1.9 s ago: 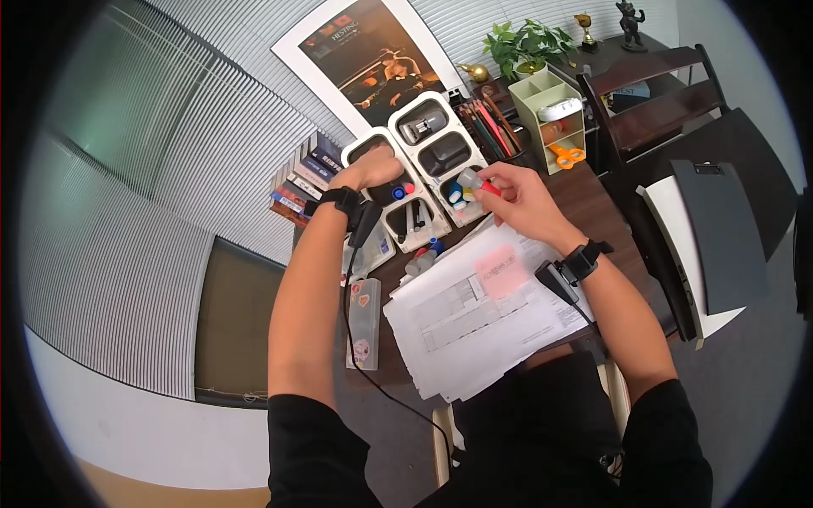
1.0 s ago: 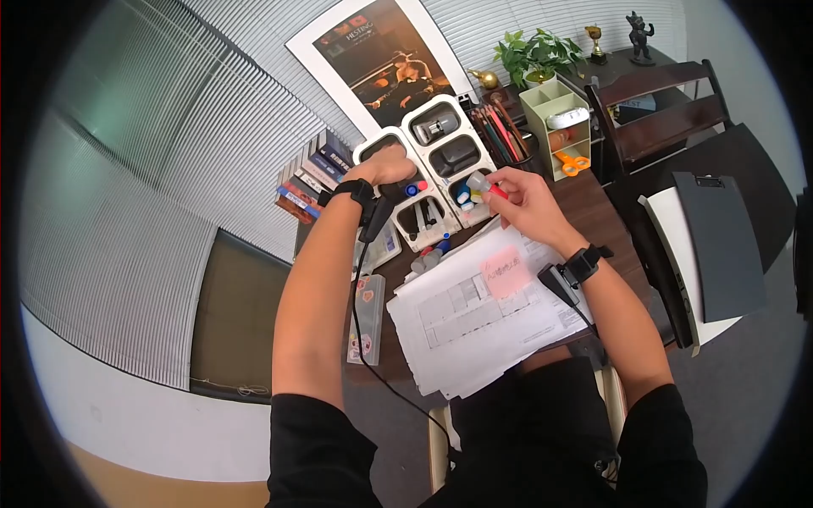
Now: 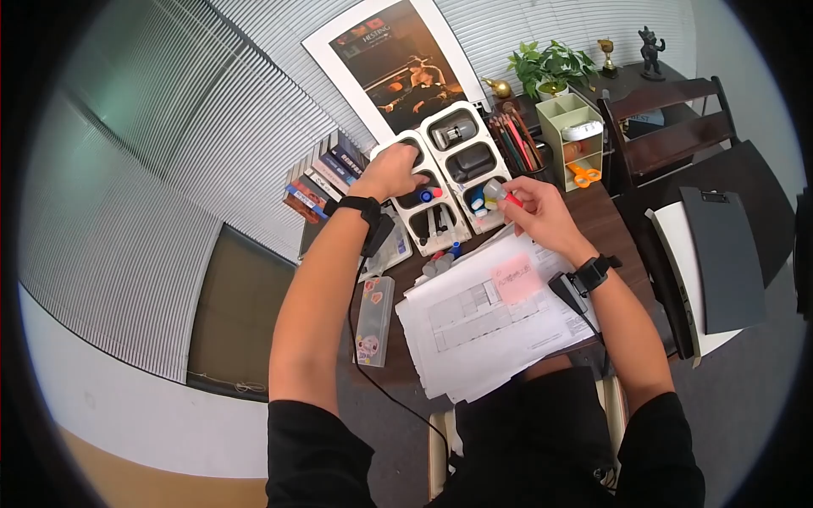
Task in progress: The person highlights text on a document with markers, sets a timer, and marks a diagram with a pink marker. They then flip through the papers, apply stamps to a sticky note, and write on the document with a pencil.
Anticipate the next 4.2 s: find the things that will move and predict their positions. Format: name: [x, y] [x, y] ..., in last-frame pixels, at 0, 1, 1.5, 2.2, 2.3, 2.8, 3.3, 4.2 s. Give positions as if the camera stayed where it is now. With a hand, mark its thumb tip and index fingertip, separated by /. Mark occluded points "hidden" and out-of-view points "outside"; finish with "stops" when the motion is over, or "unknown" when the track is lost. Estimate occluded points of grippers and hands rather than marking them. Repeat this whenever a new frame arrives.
red and grey stamp: [503, 194] [506, 194] [499, 204] [494, 294] [492, 304] [520, 202] [570, 192] hidden
blue and grey stamp: hidden [466, 204] [537, 311] [444, 243] [433, 240] [437, 248] [447, 245] [494, 233]
left hand: [425, 181]/[409, 166] [467, 266]/[466, 243] [521, 358]/[534, 339] [449, 245]/[442, 237] [436, 243]/[428, 234] [442, 253]/[433, 242] [451, 254]/[443, 240] [467, 270]/[461, 246]
right hand: [500, 206]/[499, 198] [502, 203]/[503, 191] [499, 215]/[499, 203] [493, 287]/[490, 264] [499, 313]/[498, 289] [523, 218]/[525, 211] [568, 205]/[573, 192] [496, 245]/[492, 231]

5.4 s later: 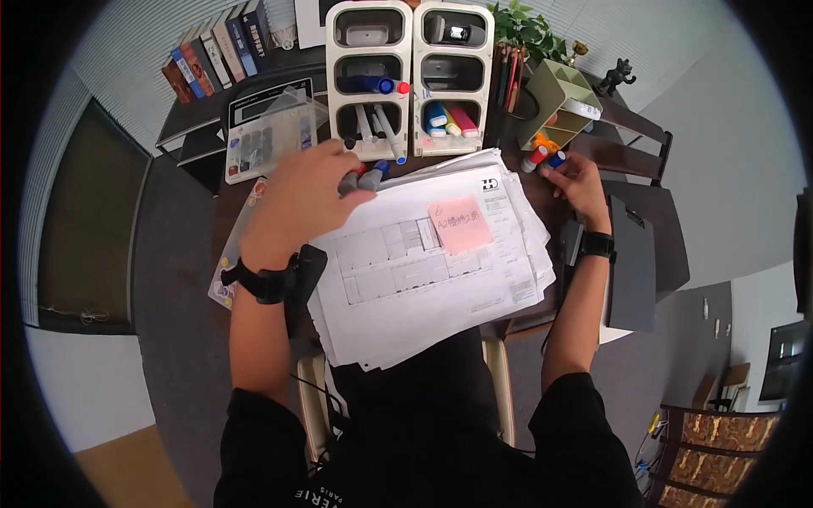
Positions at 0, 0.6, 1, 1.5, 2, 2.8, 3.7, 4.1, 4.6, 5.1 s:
red and grey stamp: [353, 175] [353, 175] [369, 173] [352, 170] [350, 172] [466, 200] [539, 159] [528, 153] [533, 159] [533, 159]
blue and grey stamp: [373, 177] [372, 177] [367, 184] [361, 185] [360, 186] [456, 216] [443, 180] [443, 172] [463, 219] [494, 211]
small grey stamp cap: [366, 183] [361, 185] [353, 187] [343, 188] [343, 190] [432, 222] [422, 191] [421, 184] [435, 222] [429, 234]
left hand: [363, 196]/[356, 168] [368, 199]/[366, 171] [358, 199]/[359, 175] [346, 200]/[348, 176] [343, 205]/[344, 179] [434, 251]/[459, 215] [429, 213]/[446, 183] [426, 205]/[441, 177] [447, 242]/[457, 220] [439, 239]/[451, 220]
right hand: [542, 171]/[551, 164] [573, 154]/[568, 159] [597, 148]/[588, 151] [593, 147]/[587, 149] [597, 149]/[592, 149] [535, 203]/[537, 155] [544, 144]/[549, 136] [525, 157]/[533, 140] [448, 223]/[449, 211] [479, 213]/[481, 208]

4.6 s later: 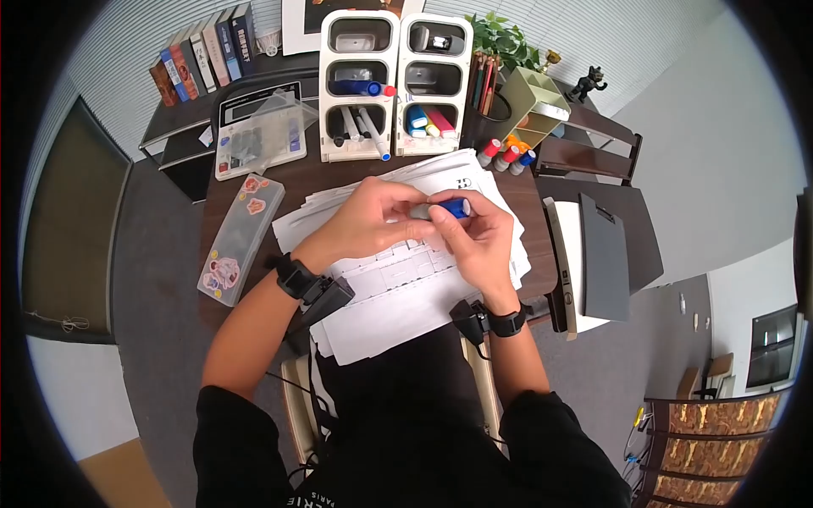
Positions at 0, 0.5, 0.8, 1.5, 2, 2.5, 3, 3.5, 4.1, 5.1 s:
blue and grey stamp: [443, 210] [470, 205] [446, 221] [431, 229] [461, 218] [477, 216] [453, 223] [446, 225] [444, 226] [464, 215]
small grey stamp cap: [418, 212] [411, 227] [408, 233] [407, 229] [408, 229] [409, 223] stops
left hand: [431, 228]/[439, 209] [423, 227]/[433, 210] [421, 247]/[421, 219] [408, 240]/[414, 222] [408, 240]/[416, 219] [417, 232]/[416, 217] [417, 238]/[417, 220] stops
right hand: [432, 209]/[432, 200] [458, 204]/[460, 201] [432, 226]/[440, 217] [423, 242]/[430, 228] [449, 218]/[443, 213] [479, 212]/[477, 197] [454, 230]/[465, 206] [448, 234]/[452, 213] [446, 234]/[449, 213] [467, 224]/[478, 205]

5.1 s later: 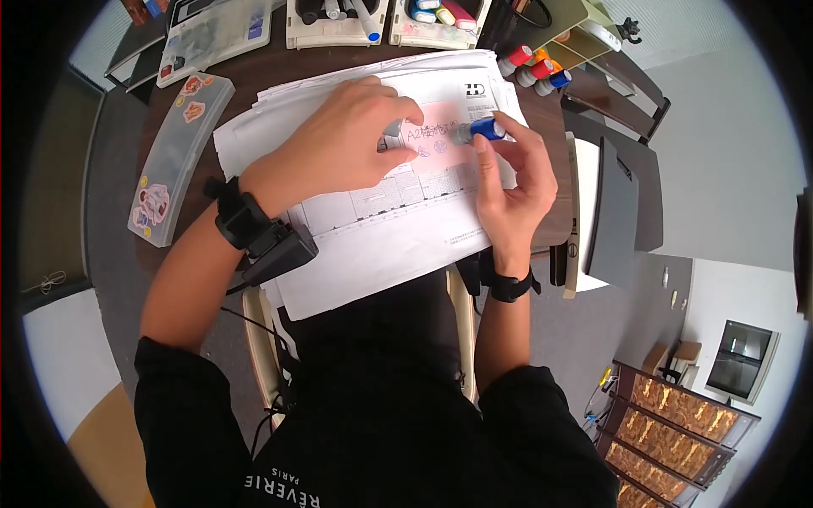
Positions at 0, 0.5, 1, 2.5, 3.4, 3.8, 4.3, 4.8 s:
blue and grey stamp: [479, 130] [468, 135] [484, 136] [447, 152] [433, 157] [473, 143] [463, 147] [452, 150]
right hand: [480, 141]/[501, 119] [466, 144]/[480, 120] [482, 142]/[503, 126] [450, 163]/[463, 138] [436, 168]/[440, 144] [465, 157]/[486, 129] [464, 157]/[478, 129] [454, 162]/[459, 137]

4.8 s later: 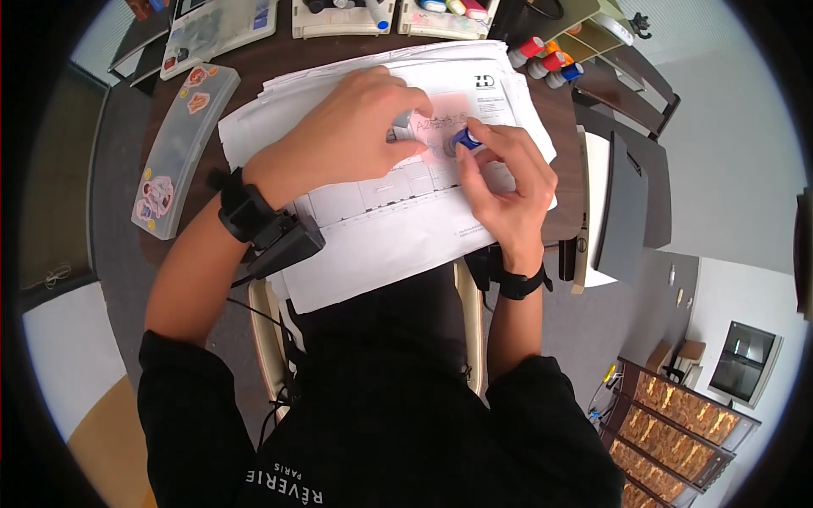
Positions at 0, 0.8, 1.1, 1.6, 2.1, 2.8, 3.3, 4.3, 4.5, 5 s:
blue and grey stamp: [464, 141] [492, 132] [479, 136] [507, 134] [523, 134] [489, 109] [478, 115] [480, 113] [468, 117] [472, 114]
right hand: [465, 153]/[471, 128] [491, 142]/[508, 117] [482, 147]/[492, 122] [502, 144]/[520, 123] [525, 144]/[547, 121] [494, 119]/[501, 91] [483, 124]/[489, 99] [485, 122]/[494, 93] [475, 127]/[482, 100] [472, 131]/[480, 104]

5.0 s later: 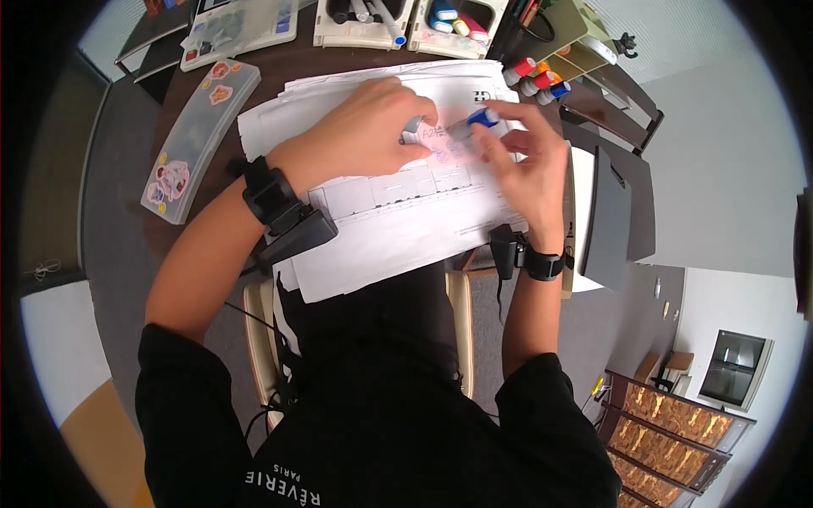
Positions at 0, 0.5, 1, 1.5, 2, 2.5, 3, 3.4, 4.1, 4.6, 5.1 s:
blue and grey stamp: [474, 123] [462, 125] [472, 120] [452, 122] [452, 122] [450, 129] [447, 130] [465, 135] [445, 136] [453, 136] [456, 143]
left hand: [422, 149]/[427, 124] [422, 149]/[428, 124] [423, 151]/[428, 124] [421, 152]/[424, 125] [420, 152]/[424, 122] [418, 150]/[427, 119] [414, 133]/[426, 117] stops
right hand: [473, 139]/[481, 114] [465, 136]/[474, 111] [475, 130]/[486, 105] [455, 136]/[463, 110] [454, 134]/[462, 107] [454, 143]/[463, 114] [449, 144]/[458, 119] [467, 142]/[485, 121] [445, 148]/[454, 119] [452, 149]/[467, 119] [453, 156]/[467, 131]

